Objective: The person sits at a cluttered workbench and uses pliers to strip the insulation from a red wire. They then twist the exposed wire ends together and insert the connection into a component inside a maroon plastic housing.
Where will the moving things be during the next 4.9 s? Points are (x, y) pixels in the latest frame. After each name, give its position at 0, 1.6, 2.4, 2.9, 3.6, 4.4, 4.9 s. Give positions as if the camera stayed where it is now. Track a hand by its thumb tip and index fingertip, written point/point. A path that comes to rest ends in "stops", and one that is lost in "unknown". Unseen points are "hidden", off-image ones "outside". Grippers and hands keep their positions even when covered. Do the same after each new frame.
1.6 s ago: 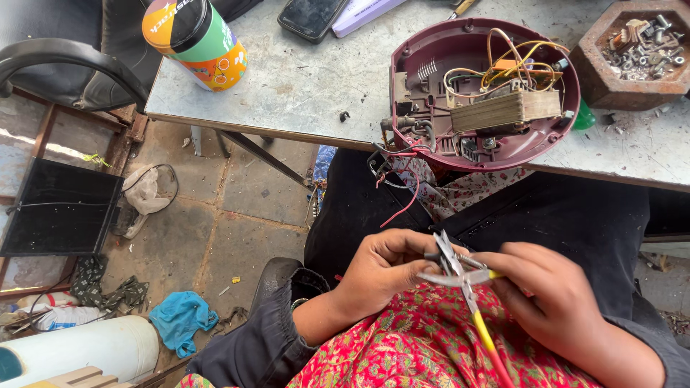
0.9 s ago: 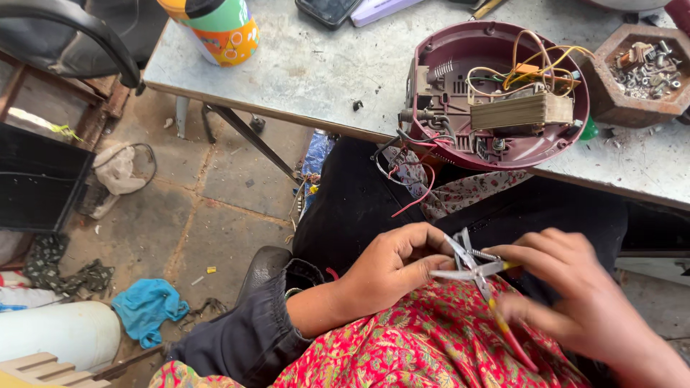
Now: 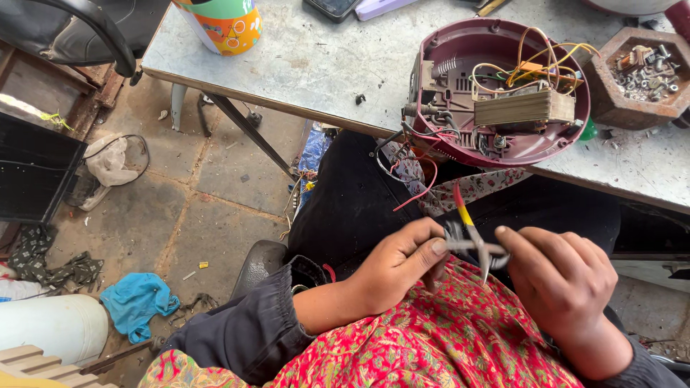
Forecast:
red and yellow handled pliers: (480, 246) hidden hidden hidden hidden outside outside
small grey plastic switch part: (453, 233) (473, 250) (474, 273) hidden hidden hidden hidden
small metal contact piece: hidden hidden hidden (451, 292) (474, 291) (578, 232) outside
left hand: (443, 245)/(449, 254) (453, 261)/(460, 258) (462, 288)/(465, 289) (442, 293)/(446, 300) (456, 285)/(463, 298) (411, 262)/(418, 253) (374, 244)/(379, 238)

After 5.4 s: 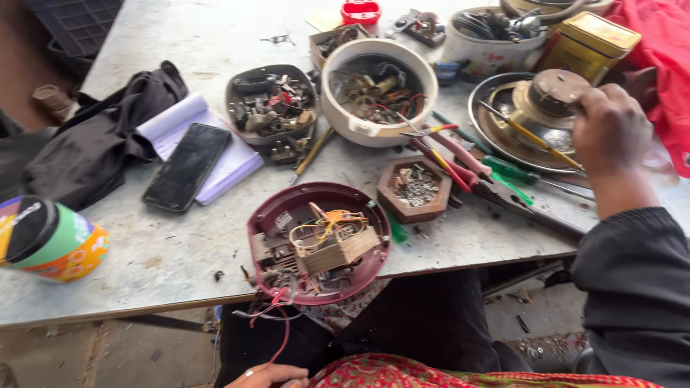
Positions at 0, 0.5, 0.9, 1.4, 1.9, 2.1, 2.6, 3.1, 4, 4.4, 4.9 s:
small metal contact piece: (565, 126) (517, 115) (478, 107) (451, 89) (421, 70) (464, 73) hidden hidden hidden hidden hidden
red wire: (287, 336) (287, 336) (287, 336) (287, 336) (287, 336) (287, 336) (287, 336) (287, 336) (287, 336) (287, 336) (259, 327)
left hand: (299, 378)/(304, 368) (309, 382)/(310, 368) (309, 387)/(314, 372) (305, 380)/(306, 371) (303, 379)/(306, 366) (300, 385)/(304, 371) outside/(300, 378) (305, 362)/(304, 354) (294, 382)/(298, 368) (308, 373)/(312, 358) (227, 386)/(220, 355)
right hand: (590, 116)/(587, 110) (583, 106)/(580, 102) (485, 107)/(490, 101) (393, 87)/(390, 79) (435, 83)/(438, 75) (462, 91)/(465, 82) (507, 70)/(502, 64) (361, 35)/(362, 31) (449, 171)/(431, 159) (441, 326)/(424, 321) (414, 306)/(404, 285)

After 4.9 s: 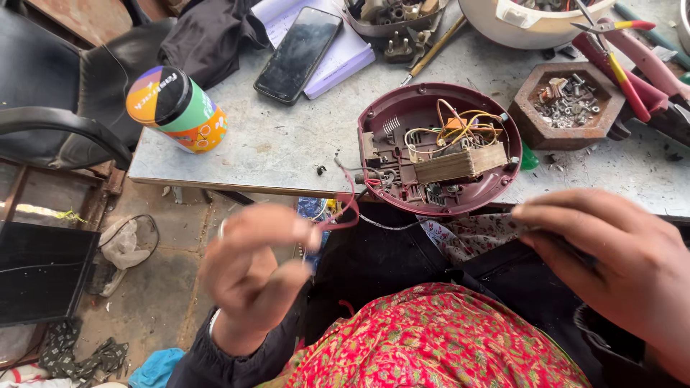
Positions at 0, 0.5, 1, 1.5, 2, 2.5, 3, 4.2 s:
small metal contact piece: hidden hidden hidden hidden hidden (430, 291) (435, 297) (433, 316)
red wire: (347, 221) (360, 186) (362, 223) (374, 226) (393, 271) (416, 283) (416, 286) (424, 295)
left hand: (310, 267)/(306, 238) (377, 196)/(365, 159) (368, 180)/(362, 174) (378, 254)/(366, 213) (383, 286)/(398, 282) (399, 300)/(411, 281) (391, 304)/(403, 291) (413, 326)/(419, 313)
right hand: (526, 245)/(519, 218) (474, 235)/(470, 205) (476, 250)/(469, 226) (420, 283)/(407, 237) (417, 298)/(405, 285) (444, 297)/(431, 288) (451, 307)/(437, 297) (447, 320)/(439, 311)

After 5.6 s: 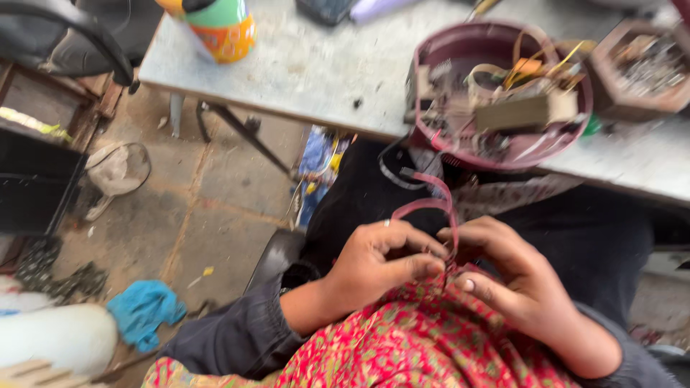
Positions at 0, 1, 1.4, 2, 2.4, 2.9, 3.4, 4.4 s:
small metal contact piece: (451, 269) (436, 248) (419, 245) (481, 253) hidden hidden hidden (504, 242)
red wire: (454, 237) (452, 231) (437, 227) (477, 229) (496, 206) (521, 204) (498, 220) (512, 223)
left hand: (432, 267)/(439, 257) (416, 250)/(426, 241) (399, 250)/(408, 241) (461, 266)/(467, 250) (512, 257)/(520, 237) (490, 258)/(495, 248) (494, 259)/(499, 245) (494, 253)/(498, 242)
right hand: (459, 278)/(452, 245) (452, 249)/(448, 238) (437, 241)/(438, 226) (492, 264)/(499, 241) (543, 237)/(533, 238) (540, 209)/(539, 212) (517, 253)/(520, 239) (518, 240)/(523, 232)

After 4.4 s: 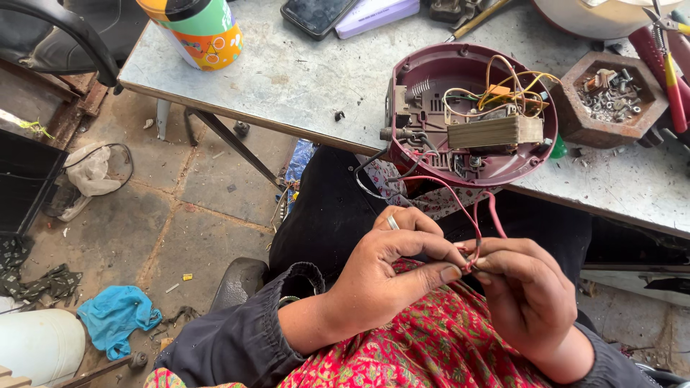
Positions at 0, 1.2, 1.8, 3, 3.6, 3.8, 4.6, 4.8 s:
small metal contact piece: (469, 266) hidden hidden hidden (436, 253) (432, 253) (444, 251) (443, 250)
red wire: (477, 248) (464, 242) (453, 252) (479, 222) (466, 224) stops
left hand: (458, 277)/(461, 266) (458, 272)/(464, 257) (448, 280)/(445, 267) (424, 265)/(441, 245) (427, 269)/(425, 249) (426, 269)/(419, 252) (438, 270)/(431, 255) (437, 265)/(430, 248)
right hand: (483, 263)/(487, 257) (491, 277)/(487, 258) (483, 289)/(475, 262) (465, 276)/(456, 244) (460, 277)/(446, 254) (449, 283)/(444, 258) (449, 274)/(454, 259) (444, 279)/(452, 259)

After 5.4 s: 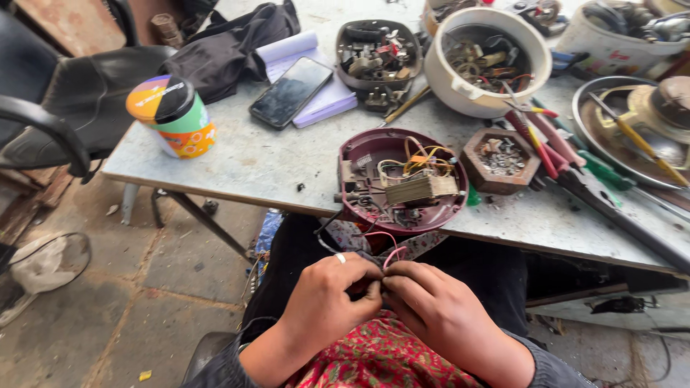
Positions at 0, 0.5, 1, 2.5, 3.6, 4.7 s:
red and yellow handled pliers: (526, 121) (526, 121) (526, 121) (514, 114) outside (413, 311)
small metal contact piece: hidden hidden hidden (355, 266) (349, 254) (383, 264)
red wire: (390, 259) (392, 267) (391, 267) (361, 248) (361, 242) (383, 244)
left hand: (378, 288)/(376, 278) (370, 285)/(366, 281) (366, 285)/(353, 279) (340, 266)/(344, 260) (336, 255)/(352, 241) (381, 275)/(385, 254)
right hand: (391, 309)/(389, 285) (388, 302)/(379, 285) (373, 307)/(369, 281) (517, 129)/(534, 121) outside (423, 352)/(420, 330)

